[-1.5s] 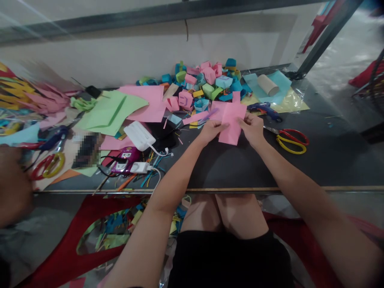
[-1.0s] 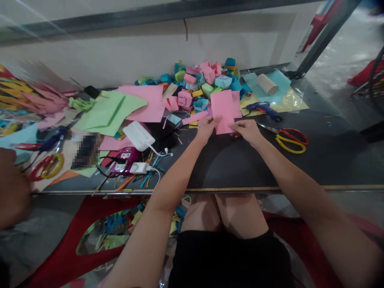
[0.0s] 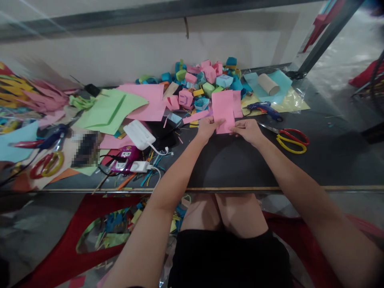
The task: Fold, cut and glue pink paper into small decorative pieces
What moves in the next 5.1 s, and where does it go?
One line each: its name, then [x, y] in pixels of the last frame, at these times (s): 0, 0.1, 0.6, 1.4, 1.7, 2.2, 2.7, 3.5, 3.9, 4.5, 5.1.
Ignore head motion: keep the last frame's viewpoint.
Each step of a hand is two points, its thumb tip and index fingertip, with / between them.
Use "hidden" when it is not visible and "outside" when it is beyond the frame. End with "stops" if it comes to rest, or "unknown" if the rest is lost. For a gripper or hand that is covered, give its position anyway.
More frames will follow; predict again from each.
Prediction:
pink rectangular paper sheet: [224, 112] [224, 112] [222, 111] [223, 112] [223, 111] [225, 110] [226, 104] [223, 107] [224, 108] stops
left hand: [226, 118]/[223, 120] [227, 118]/[223, 120] [226, 119]/[223, 117] [227, 119]/[222, 118] [227, 119]/[223, 118] [226, 125]/[214, 129] [227, 118]/[219, 126] [211, 107]/[210, 109] [213, 107]/[211, 109] [212, 117]/[209, 117] [213, 111]/[206, 107]
right hand: [225, 129]/[231, 131] [225, 129]/[230, 130] [227, 124]/[230, 128] [226, 127]/[231, 132] [226, 127]/[231, 131] [228, 124]/[231, 128] [232, 118]/[233, 120] [224, 129]/[227, 131] [225, 128]/[228, 131] [236, 119]/[240, 124] [238, 113]/[242, 120]

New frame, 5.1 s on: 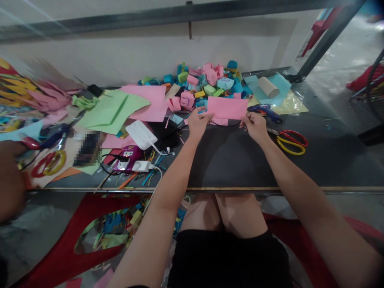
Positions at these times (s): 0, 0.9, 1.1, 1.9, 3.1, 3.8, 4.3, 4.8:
pink rectangular paper sheet: [227, 109] [226, 107] [225, 106] [232, 106] [229, 135] [231, 122] [231, 129] [227, 126]
left hand: [214, 113]/[207, 109] [229, 120]/[228, 121] [233, 122]/[232, 124] unknown
right hand: [239, 115]/[242, 121] [234, 117]/[235, 125] [232, 118]/[233, 126] [236, 115]/[238, 124] [233, 124]/[234, 131] [232, 124]/[234, 126] [236, 123]/[234, 126] [226, 128]/[231, 131]

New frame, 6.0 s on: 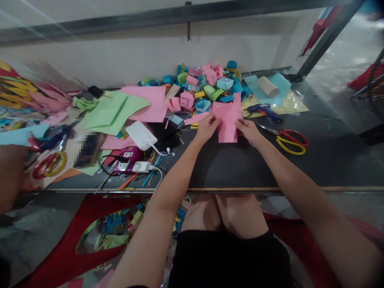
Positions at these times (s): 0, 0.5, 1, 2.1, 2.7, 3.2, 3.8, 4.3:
pink rectangular paper sheet: [227, 125] [223, 125] [220, 124] [225, 113] [224, 111] [231, 109] [226, 114] [228, 134]
left hand: [218, 120]/[220, 121] [214, 114]/[214, 120] [210, 108]/[210, 119] [224, 114]/[216, 126] [227, 121]/[219, 126] [231, 117]/[225, 130] [214, 111]/[212, 118] [217, 111]/[222, 123]
right hand: [233, 120]/[230, 125] [224, 138]/[226, 137] [224, 140]/[227, 139] [230, 125]/[233, 130] [228, 126]/[232, 131] [226, 129]/[226, 130] [224, 132]/[226, 134] [232, 127]/[230, 127]

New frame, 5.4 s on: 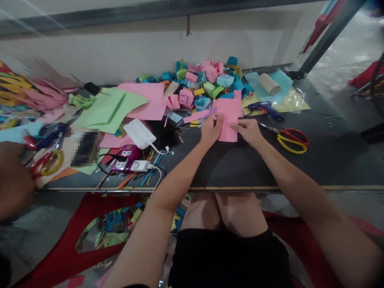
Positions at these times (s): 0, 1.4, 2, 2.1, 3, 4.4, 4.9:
pink rectangular paper sheet: [227, 120] [229, 113] [229, 112] [230, 112] [226, 112] [217, 105] [203, 97]
scissors with yellow and red handles: [284, 136] [284, 136] [284, 136] [284, 136] [284, 136] [282, 135] [246, 126]
left hand: [227, 112]/[219, 124] [225, 114]/[218, 126] [224, 112]/[218, 124] [223, 112]/[219, 125] [221, 115]/[215, 127] [216, 111]/[212, 124] [205, 104]/[208, 117]
right hand: [228, 125]/[230, 129] [231, 118]/[236, 129] [232, 116]/[241, 128] [232, 115]/[240, 129] [235, 119]/[235, 126] [293, 144]/[293, 137] [236, 132]/[244, 136]

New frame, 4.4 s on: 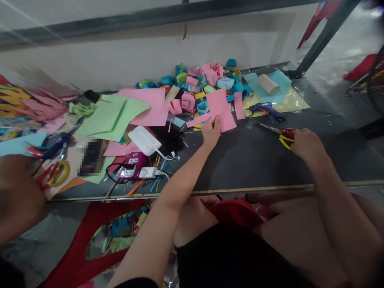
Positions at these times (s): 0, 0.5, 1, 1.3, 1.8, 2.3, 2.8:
pink rectangular paper sheet: [220, 109] [206, 101] [200, 99] stops
scissors with yellow and red handles: [284, 134] [251, 129] [237, 126] stops
left hand: [219, 114]/[216, 127] [209, 108]/[211, 120] unknown
right hand: [295, 143]/[295, 135] [241, 135]/[248, 138] [227, 132]/[237, 136] [228, 134]/[239, 138] [226, 135]/[238, 139] [226, 134]/[237, 139] [225, 133]/[241, 138]

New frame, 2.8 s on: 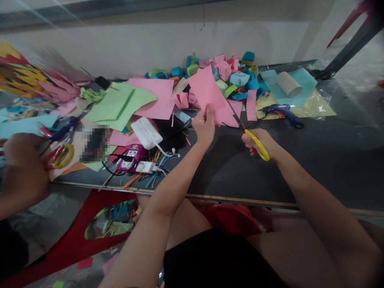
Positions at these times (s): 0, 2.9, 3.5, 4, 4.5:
pink rectangular paper sheet: [207, 93] [212, 93] [217, 98] stops
left hand: [211, 101]/[211, 119] [217, 103]/[218, 117] [221, 105]/[219, 121] stops

